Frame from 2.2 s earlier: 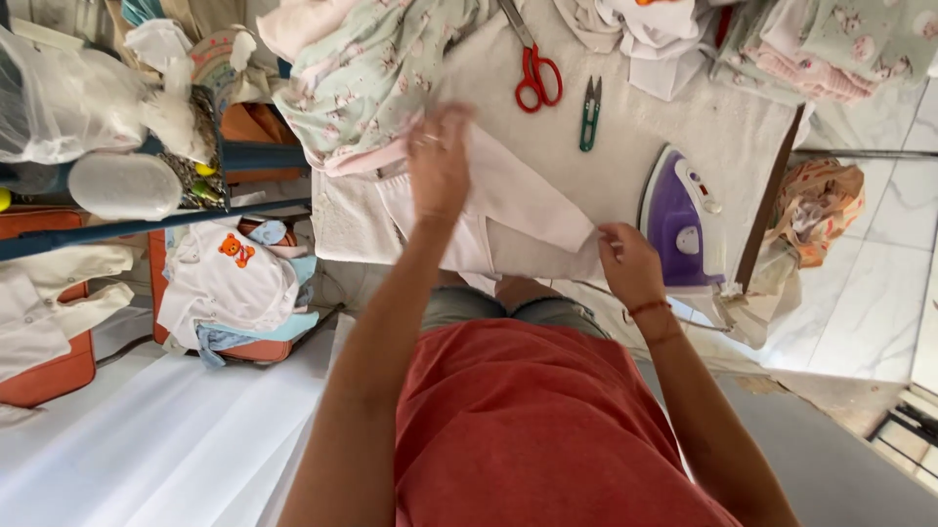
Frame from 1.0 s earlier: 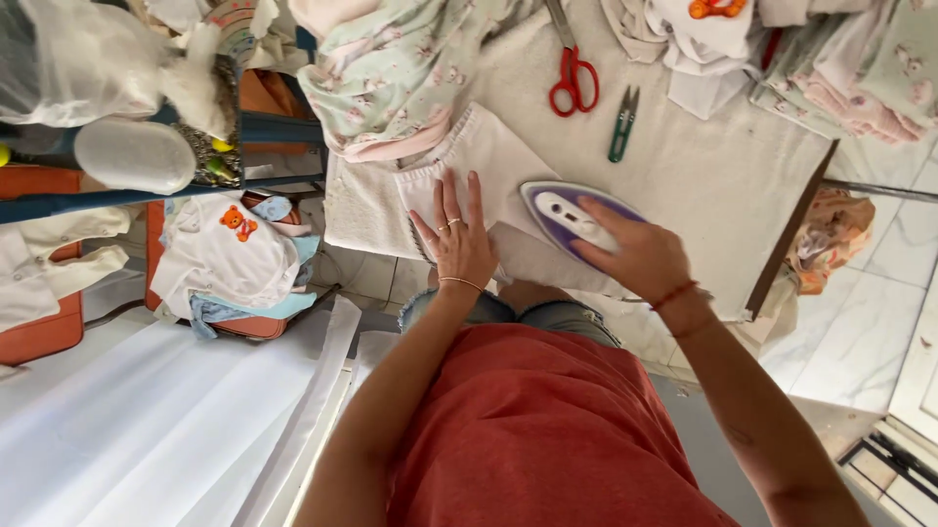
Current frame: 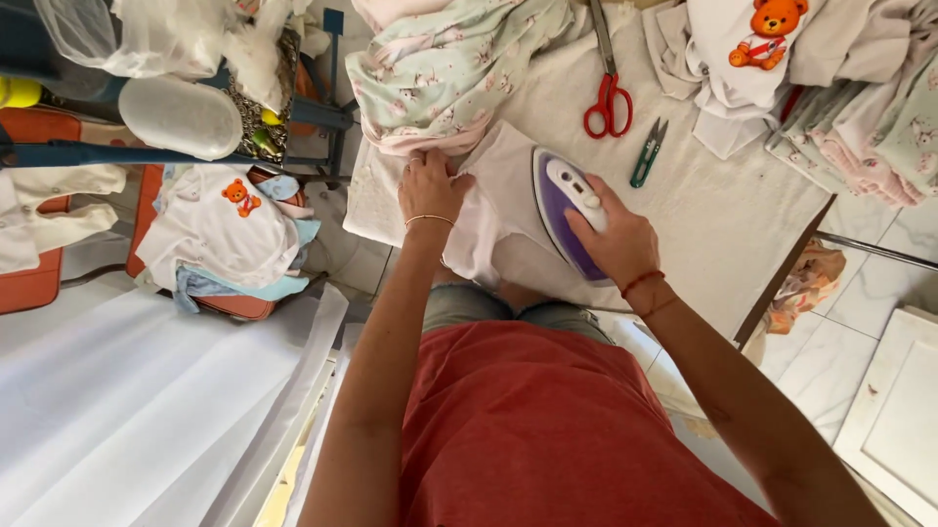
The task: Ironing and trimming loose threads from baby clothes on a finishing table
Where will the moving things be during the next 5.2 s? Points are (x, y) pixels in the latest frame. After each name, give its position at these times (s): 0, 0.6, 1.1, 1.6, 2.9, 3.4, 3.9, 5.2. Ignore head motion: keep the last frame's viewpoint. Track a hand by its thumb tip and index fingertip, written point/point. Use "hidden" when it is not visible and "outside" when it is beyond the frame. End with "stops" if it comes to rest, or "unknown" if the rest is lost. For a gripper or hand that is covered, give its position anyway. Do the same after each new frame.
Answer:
pale pink baby pants: (491, 198) (488, 205) (486, 203) (486, 193) (377, 381) (219, 360) (117, 292) hidden
purple and white iron: (573, 209) (553, 189) (552, 191) (550, 219) (687, 257) stops
left hand: (470, 181)/(447, 173) (464, 177)/(446, 172) (466, 178)/(447, 169) (467, 176)/(449, 168) (360, 389)/(355, 379) (165, 408)/(155, 403) (120, 309)/(61, 303) (530, 121)/(515, 131)
right hand: (567, 217)/(585, 176) (542, 194)/(558, 151) (539, 199)/(550, 160) (546, 236)/(549, 196) (410, 365)/(392, 363) (324, 307)/(336, 302) (237, 281)/(239, 249) outside

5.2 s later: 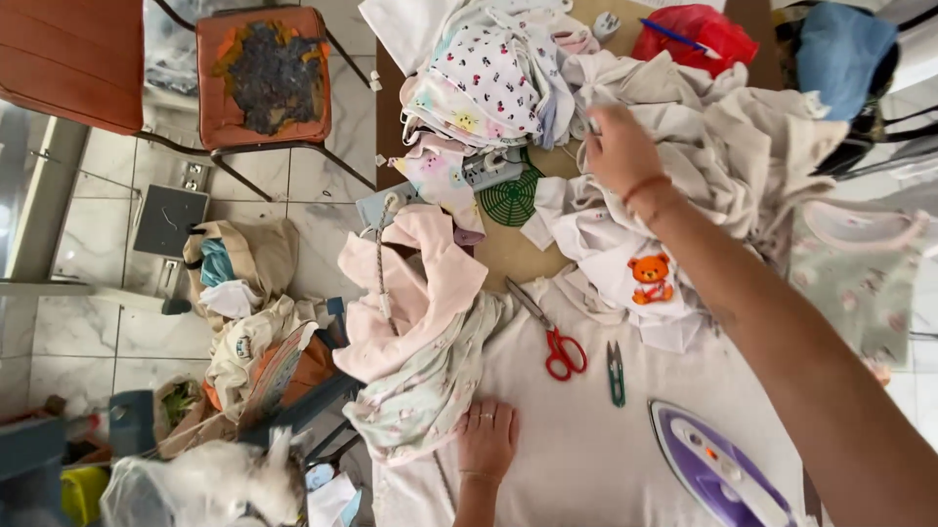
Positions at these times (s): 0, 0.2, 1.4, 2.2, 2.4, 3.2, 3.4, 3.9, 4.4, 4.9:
purple and white iron: (718, 468) (718, 468) (718, 468) (718, 468) (718, 468) (718, 468) (718, 468) (730, 490) (798, 502) (788, 517)
knotted baby hat: hidden (572, 51) outside outside outside outside outside outside outside outside
left hand: (515, 409)/(505, 419) (515, 411)/(504, 419) outside outside outside outside outside outside outside outside/(455, 509)
right hand: (586, 130)/(583, 117) (577, 110)/(591, 50) outside outside outside outside outside (744, 512)/(764, 484) (781, 514)/(829, 525) outside/(672, 522)

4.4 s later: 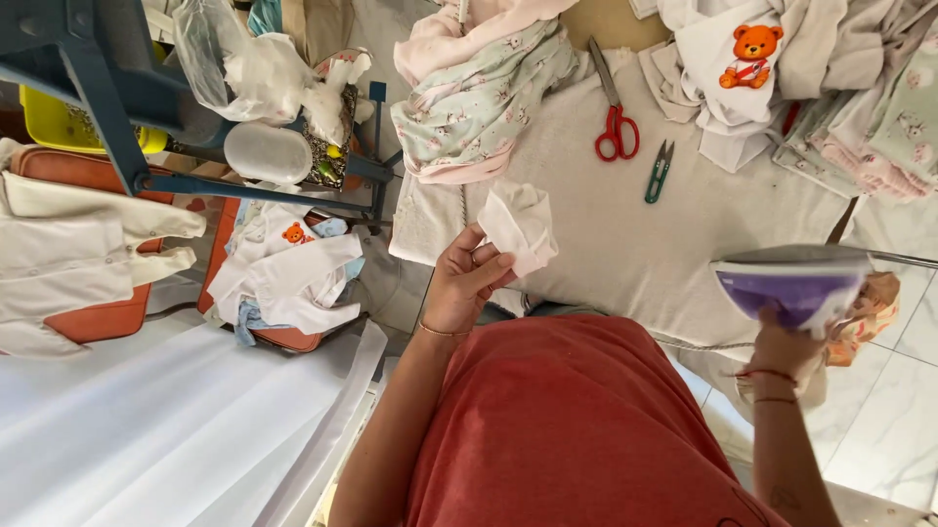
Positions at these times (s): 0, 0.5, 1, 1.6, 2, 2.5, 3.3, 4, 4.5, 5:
knotted baby hat: (517, 230) (501, 225) (510, 232) (506, 226) (510, 226) (511, 227) (512, 225) (512, 204) (503, 197) (496, 193)
red-handled scissors: (614, 114) (614, 114) (603, 114) (590, 275) (582, 276) (582, 275) (572, 265) (573, 255) (567, 244) (557, 236)
left hand: (511, 258)/(506, 223) (526, 261)/(478, 202) (532, 264)/(497, 227) (536, 253)/(524, 233) (544, 255)/(530, 232) (540, 248)/(523, 227) (540, 251)/(511, 218) (539, 240)/(503, 203) (540, 238)/(488, 194) (537, 234)/(479, 190)
right hand: (765, 303)/(803, 322) (643, 294)/(659, 294) (597, 139)/(610, 108) (574, 311)/(600, 284) (567, 310)/(586, 276) (565, 311)/(587, 277) (558, 292)/(579, 268) (554, 285)/(576, 257) (547, 278)/(575, 241) (536, 271)/(562, 233)

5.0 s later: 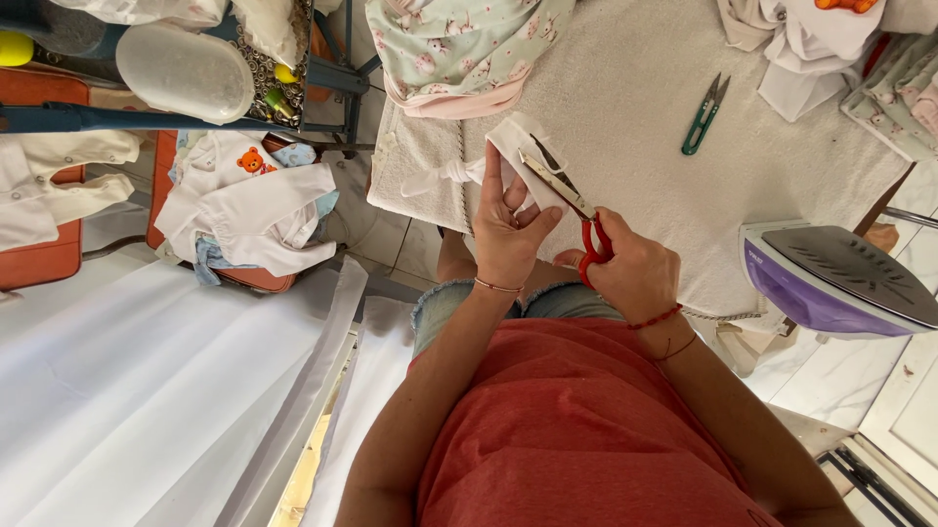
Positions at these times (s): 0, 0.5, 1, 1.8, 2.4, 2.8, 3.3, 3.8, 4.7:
left hand: (561, 212)/(488, 147) (531, 187)/(507, 157) (519, 180)/(500, 151) (527, 187)/(501, 153) (531, 199)/(495, 152) (537, 204)/(503, 154) (541, 200)/(494, 146) (522, 180)/(488, 141) (538, 193)/(481, 134)

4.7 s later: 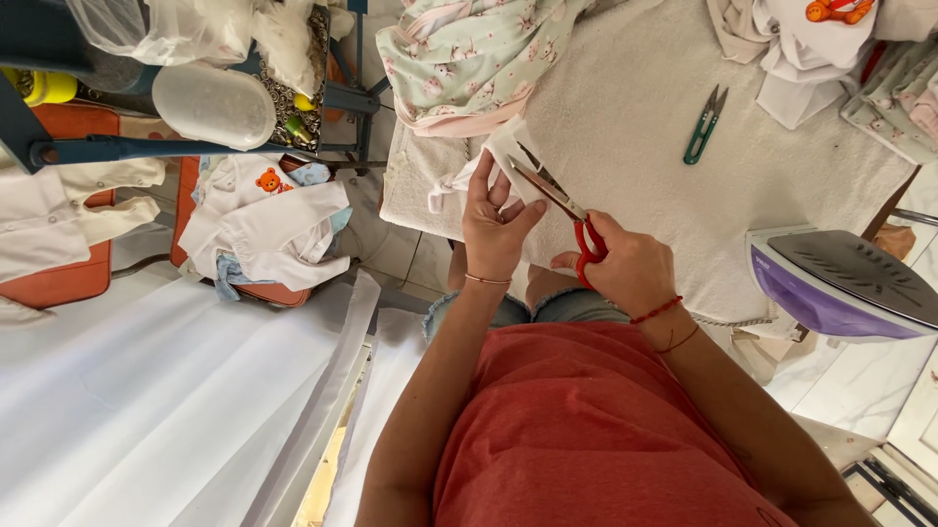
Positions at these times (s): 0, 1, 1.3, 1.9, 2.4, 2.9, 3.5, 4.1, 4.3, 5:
knotted baby hat: (504, 158) (498, 159) (500, 159) (510, 172) (510, 171) (479, 221) (453, 245) (476, 252) (540, 245) (604, 188)
red-handled scissors: (577, 215) (578, 219) (576, 211) (600, 211) (585, 222) (644, 171) (620, 22) stops
thin white fabric trimming: hidden (526, 137) (526, 137) (526, 137) (526, 137) (526, 137) (490, 159) (354, 287) hidden hidden
left hand: (542, 205)/(486, 151) (522, 190)/(494, 157) (530, 190)/(500, 156) (536, 210)/(492, 161) (544, 214)/(486, 157) (458, 254)/(451, 213) (410, 278)/(430, 247) (405, 276)/(439, 232) (506, 250)/(505, 236) (563, 258)/(548, 249)
right hand: (550, 259)/(584, 213) (551, 260)/(587, 211) (544, 253)/(582, 205) (570, 256)/(602, 218) (567, 257)/(600, 223) (623, 207)/(643, 187) (491, 180)/(508, 127) (501, 238)/(503, 229) (572, 237)/(572, 229) (685, 273)/(696, 263)

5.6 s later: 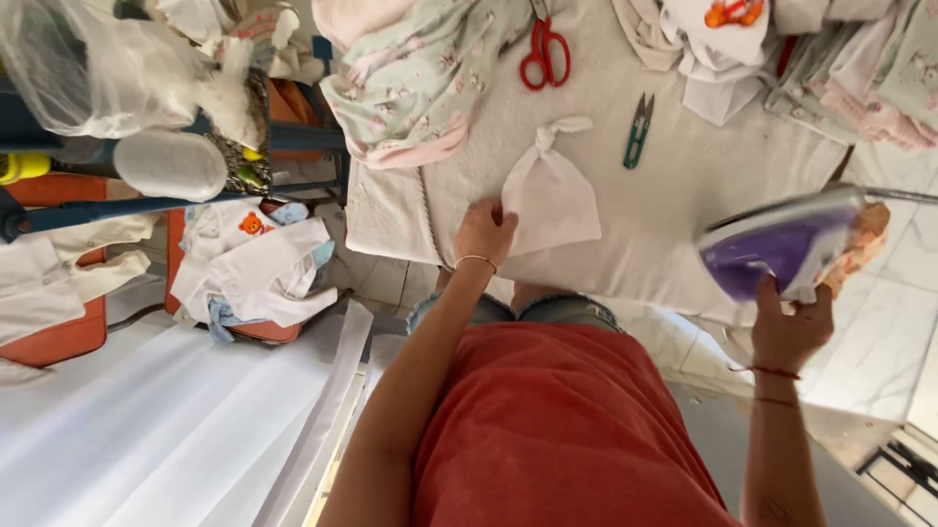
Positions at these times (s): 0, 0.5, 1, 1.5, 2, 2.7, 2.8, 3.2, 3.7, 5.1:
purple and white iron: (777, 249) (582, 212) (570, 219) (557, 206) (572, 216) (683, 256) (683, 255) (640, 247) (577, 243) (600, 246)
knotted baby hat: (550, 196) (529, 191) (530, 182) (528, 184) (528, 184) (497, 164) (506, 150) (526, 194) stops
left hand: (511, 216)/(503, 224) (515, 234)/(502, 237) (511, 250)/(497, 249) (465, 275)/(456, 279) (472, 271)/(467, 275) (507, 212)/(500, 200) (529, 227)/(512, 216) (544, 286)/(537, 280) (488, 232)/(475, 230) (472, 242)/(463, 239)
right hand: (770, 276)/(788, 301) (567, 223)/(603, 213) (566, 252)/(594, 224) (550, 229)/(592, 210) (553, 242)/(592, 218) (667, 254)/(704, 269) (670, 252)/(704, 263) (630, 263)/(671, 258) (571, 268)/(609, 247) (596, 282)/(625, 257)

